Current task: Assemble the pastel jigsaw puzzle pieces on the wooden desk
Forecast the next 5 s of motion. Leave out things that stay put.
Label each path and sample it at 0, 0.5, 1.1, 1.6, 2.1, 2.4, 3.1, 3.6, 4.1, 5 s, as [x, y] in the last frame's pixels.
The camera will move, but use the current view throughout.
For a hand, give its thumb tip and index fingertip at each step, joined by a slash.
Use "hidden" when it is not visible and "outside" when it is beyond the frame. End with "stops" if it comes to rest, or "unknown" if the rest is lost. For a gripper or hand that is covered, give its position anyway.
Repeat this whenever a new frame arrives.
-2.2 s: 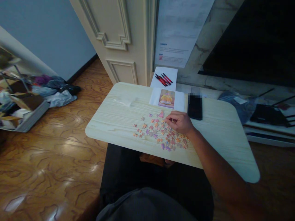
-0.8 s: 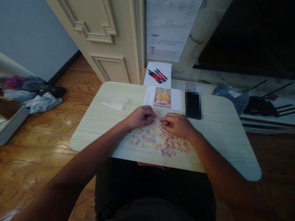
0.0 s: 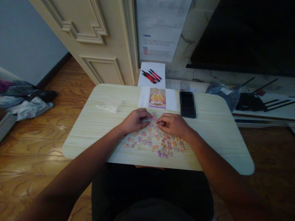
left hand: [149, 122]/[152, 119] [147, 118]/[149, 116] [150, 118]/[153, 115] [147, 118]/[150, 115] [150, 118]/[154, 115] [150, 118]/[155, 116] [148, 116]/[151, 113] [148, 117]/[150, 113] stops
right hand: [159, 125]/[158, 125] [160, 120]/[160, 122] [161, 123]/[159, 123] [164, 124]/[162, 123] [164, 124]/[163, 124] [165, 121]/[164, 121] [167, 123]/[165, 123] [166, 126]/[164, 124] [162, 129]/[161, 128] [160, 129]/[158, 130]

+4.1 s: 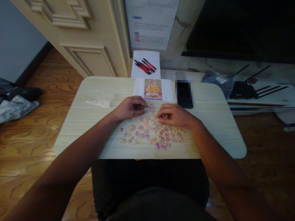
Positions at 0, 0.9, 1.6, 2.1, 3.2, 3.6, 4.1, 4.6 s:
left hand: [146, 113]/[148, 109] [146, 111]/[146, 109] [147, 113]/[149, 110] [148, 113]/[150, 110] [149, 117]/[150, 110] [149, 121]/[150, 111] stops
right hand: [160, 121]/[158, 120] [157, 122]/[155, 123] [155, 123]/[154, 123] [155, 123]/[155, 123] [155, 127]/[154, 124] [155, 125]/[154, 124] [157, 124]/[155, 123] [160, 127]/[159, 122]

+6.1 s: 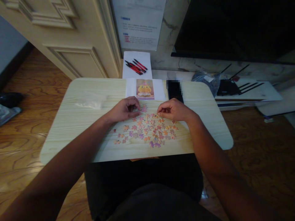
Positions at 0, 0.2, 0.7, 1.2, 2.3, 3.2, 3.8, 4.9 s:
small pastel pink jigsaw piece: hidden hidden hidden hidden [172, 118] [170, 118] [169, 115] [152, 108]
left hand: [140, 113]/[139, 111] [141, 113]/[139, 111] [140, 114]/[139, 111] [140, 114]/[139, 111] [137, 111]/[138, 108] [140, 110]/[141, 107] [140, 109]/[143, 108] [143, 111]/[146, 112]
right hand: [159, 115]/[159, 117] [161, 115]/[162, 117] [176, 125]/[175, 122] [170, 121]/[169, 119] [173, 120]/[170, 117] [170, 120]/[169, 119] [167, 115]/[166, 111] [150, 109]/[151, 109]

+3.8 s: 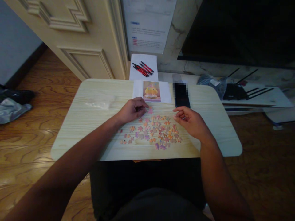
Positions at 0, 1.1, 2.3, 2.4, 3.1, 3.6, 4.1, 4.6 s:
small pastel pink jigsaw piece: [176, 117] [158, 110] [155, 111] stops
left hand: [147, 111]/[149, 109] [149, 112]/[153, 113] [149, 113]/[153, 115] [150, 113]/[153, 116] [149, 113]/[153, 116] [149, 113]/[153, 115] [145, 109]/[146, 110] [142, 114]/[144, 113]
right hand: [174, 117]/[172, 113] [156, 110]/[157, 111] [152, 110]/[156, 112] [153, 110]/[156, 112] [154, 111]/[156, 113] [155, 108]/[158, 111] [158, 113]/[159, 114] [164, 116]/[163, 117]

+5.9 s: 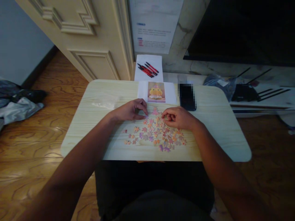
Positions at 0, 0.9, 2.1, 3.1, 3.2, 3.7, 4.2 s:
right hand: [166, 122]/[163, 120] [164, 124]/[163, 126] [162, 128]/[161, 128] [167, 112]/[168, 119] [169, 109]/[168, 117] [164, 117]/[169, 123] [163, 119]/[165, 124]

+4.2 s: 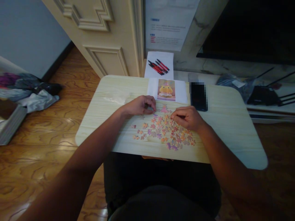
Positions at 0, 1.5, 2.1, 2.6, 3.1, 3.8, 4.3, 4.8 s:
right hand: [172, 117]/[174, 123] [177, 111]/[178, 118] [172, 114]/[170, 116] [175, 112]/[175, 114] [181, 110]/[181, 113] [179, 112]/[179, 115] [169, 126]/[168, 125] [167, 133]/[167, 128]

